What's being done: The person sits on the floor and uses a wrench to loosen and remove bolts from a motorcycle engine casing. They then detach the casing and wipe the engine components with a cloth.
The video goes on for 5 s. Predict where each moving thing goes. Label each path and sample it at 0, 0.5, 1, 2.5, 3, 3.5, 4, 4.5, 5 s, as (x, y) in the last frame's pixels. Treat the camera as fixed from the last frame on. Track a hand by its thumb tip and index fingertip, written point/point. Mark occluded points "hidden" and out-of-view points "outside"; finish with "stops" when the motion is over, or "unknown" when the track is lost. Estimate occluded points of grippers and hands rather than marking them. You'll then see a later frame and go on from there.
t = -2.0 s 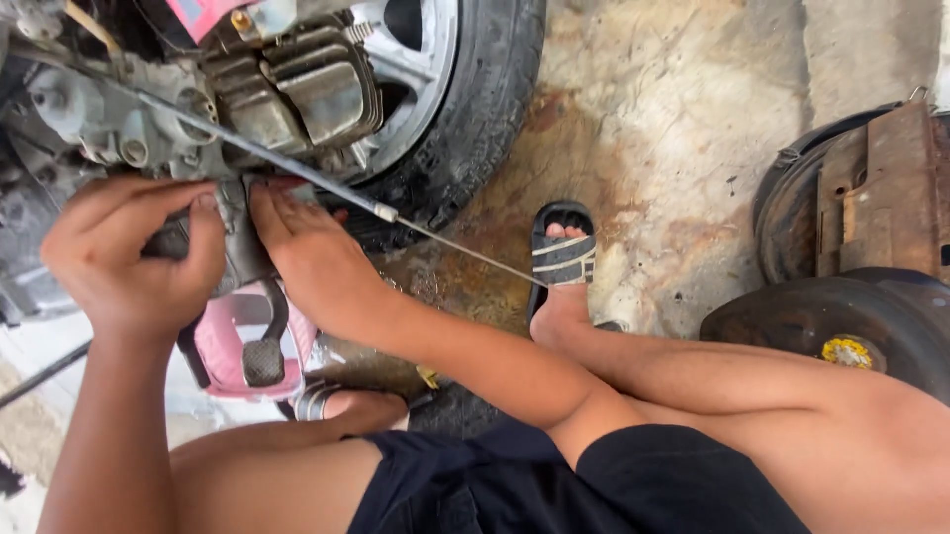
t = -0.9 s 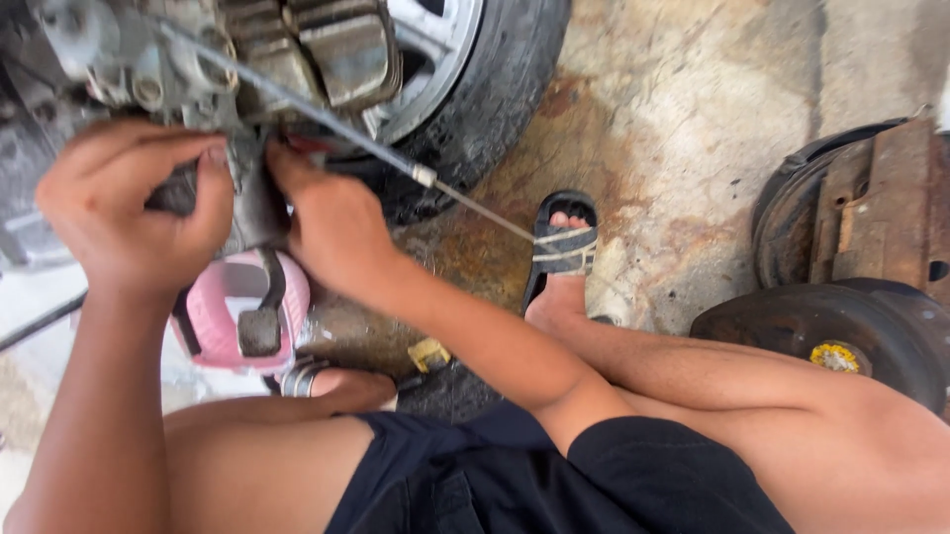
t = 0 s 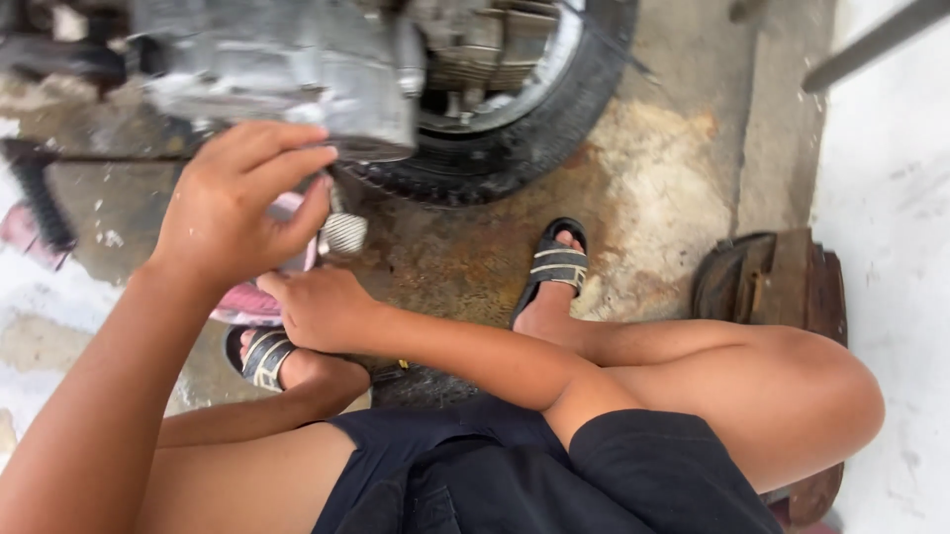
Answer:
folded red and grey sandpaper: (359, 243) (315, 273) (269, 305) (500, 108) (510, 143) (504, 112) (513, 102) (501, 109) (494, 110)
left hand: (322, 173)/(329, 159) (285, 253)/(280, 246) (305, 222)/(280, 231) (381, 120)/(369, 89) (383, 122)/(364, 93) (419, 86)/(414, 62) (447, 81)/(415, 68) stops
right hand: (293, 301)/(281, 299) (258, 279)/(252, 247) (265, 312)/(278, 311) (501, 135)/(480, 104) (514, 173)/(507, 144) (502, 146)/(485, 123) (518, 143)/(481, 137) (495, 149)/(463, 140) (487, 151)/(462, 147)

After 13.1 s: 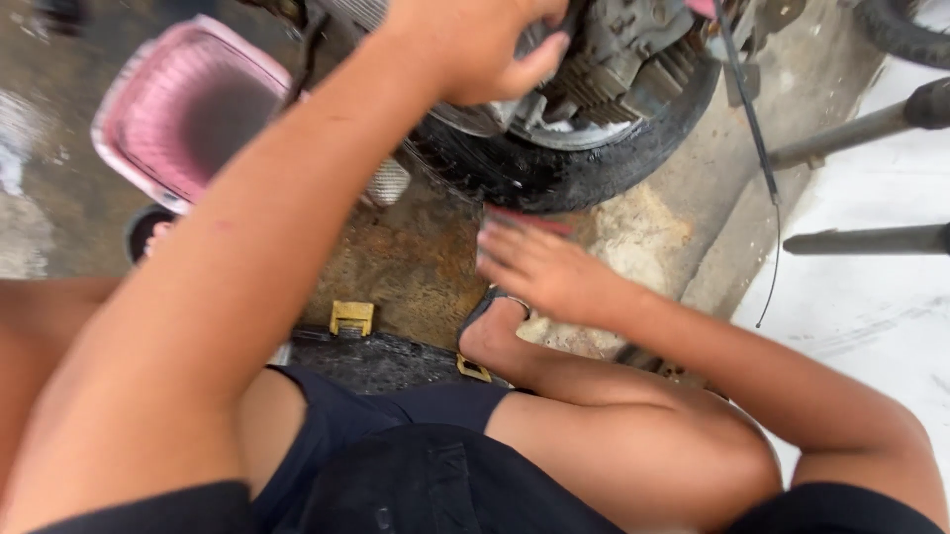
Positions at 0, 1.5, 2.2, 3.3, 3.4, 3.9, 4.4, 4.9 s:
folded red and grey sandpaper: (520, 227) hidden (234, 248) (463, 46) (463, 34) (470, 20) (477, 2) (485, 4)
left hand: (562, 43)/(543, 24) outside outside (403, 7)/outside outside (432, 0)/outside (466, 58)/outside (476, 46)/outside
right hand: (515, 281)/(483, 260) (285, 160)/(254, 139) (289, 279)/(206, 268) (407, 37)/(418, 16) (428, 28)/(440, 11) (408, 83)/outside (426, 76)/outside (436, 78)/outside

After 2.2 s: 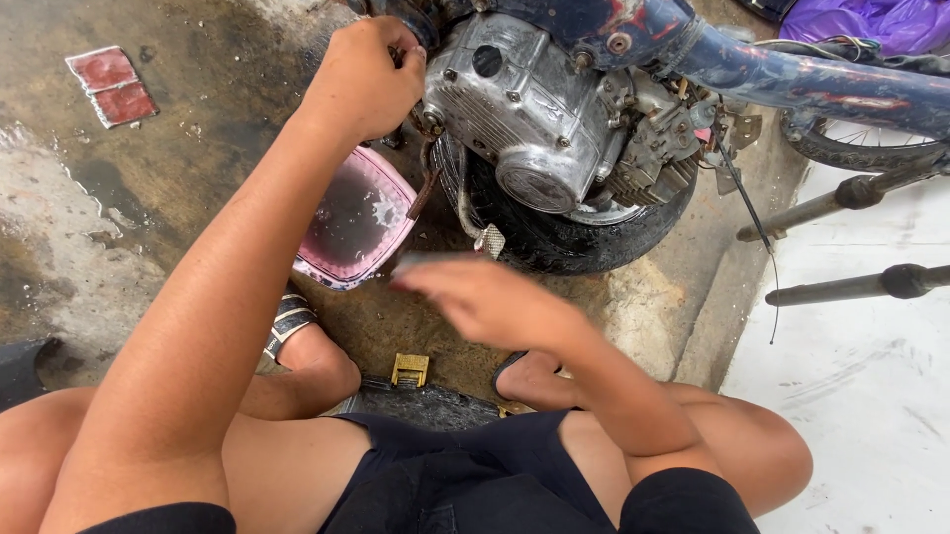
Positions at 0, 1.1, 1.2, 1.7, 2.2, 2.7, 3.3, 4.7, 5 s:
folded red and grey sandpaper: (411, 270) (562, 144) (559, 137) (561, 130) (564, 120) (570, 121) hidden hidden hidden
left hand: (410, 55)/(416, 70) (519, 122)/(544, 114) (521, 116)/(541, 107) (538, 119)/(541, 90) (555, 151)/(559, 83) (564, 144)/(561, 96) (559, 134)/(547, 88) (549, 136)/(565, 91) (573, 121)/(562, 65)
right hand: (444, 293)/(393, 283) (540, 138)/(542, 127) (550, 134)/(552, 125) (523, 165)/(565, 118) (534, 161)/(572, 106) (540, 163)/(575, 110) (537, 151)/(574, 80) (558, 139)/(577, 88) (553, 122)/(571, 79)

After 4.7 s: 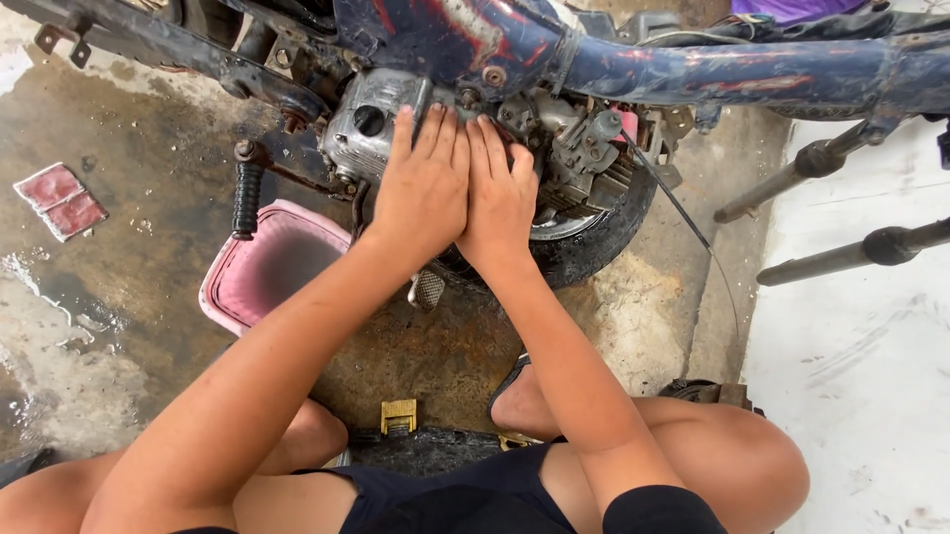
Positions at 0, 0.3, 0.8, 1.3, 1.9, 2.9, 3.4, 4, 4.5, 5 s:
folded red and grey sandpaper: hidden hidden hidden hidden hidden (405, 156) (386, 126) (366, 95) (404, 108) (466, 159)
left hand: (455, 175)/(464, 125) (475, 155)/(456, 100) (477, 166)/(460, 105) (477, 162)/(453, 101) (461, 191)/(458, 131) (399, 155)/(388, 152) (347, 97)/(347, 118) (346, 98)/(352, 107) (380, 114)/(373, 126) (479, 232)/(495, 191)
right hand: (468, 174)/(469, 123) (454, 160)/(463, 114) (475, 159)/(473, 117) (460, 164)/(467, 120) (469, 192)/(468, 139) (359, 173)/(382, 155) (468, 115)/(464, 115) (394, 172)/(434, 105) (441, 236)/(438, 234) (600, 183)/(561, 188)

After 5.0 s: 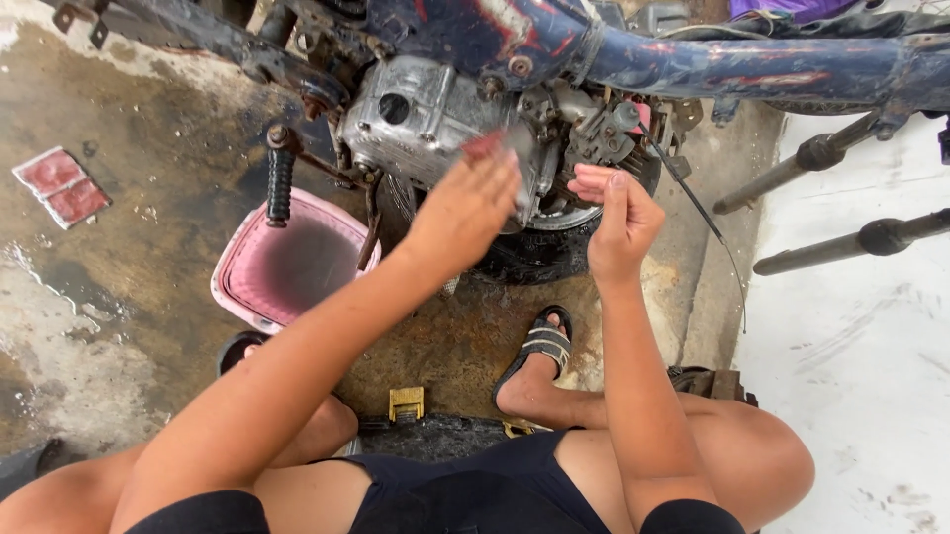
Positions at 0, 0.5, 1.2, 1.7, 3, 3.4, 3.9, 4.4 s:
folded red and grey sandpaper: (484, 148) (443, 126) (477, 122) (509, 152) (515, 160) (507, 219) (494, 159) (513, 155)
left hand: (496, 221)/(512, 181) (514, 213)/(482, 134) (513, 179)/(479, 109) (556, 229)/(512, 153) (522, 220)/(523, 155) (511, 263)/(535, 223) (518, 227)/(516, 154) (535, 218)/(528, 150)
right hand: (619, 174)/(580, 178) (651, 186)/(605, 190) (651, 204)/(602, 202) (681, 202)/(617, 204) (713, 209)/(639, 208) stops

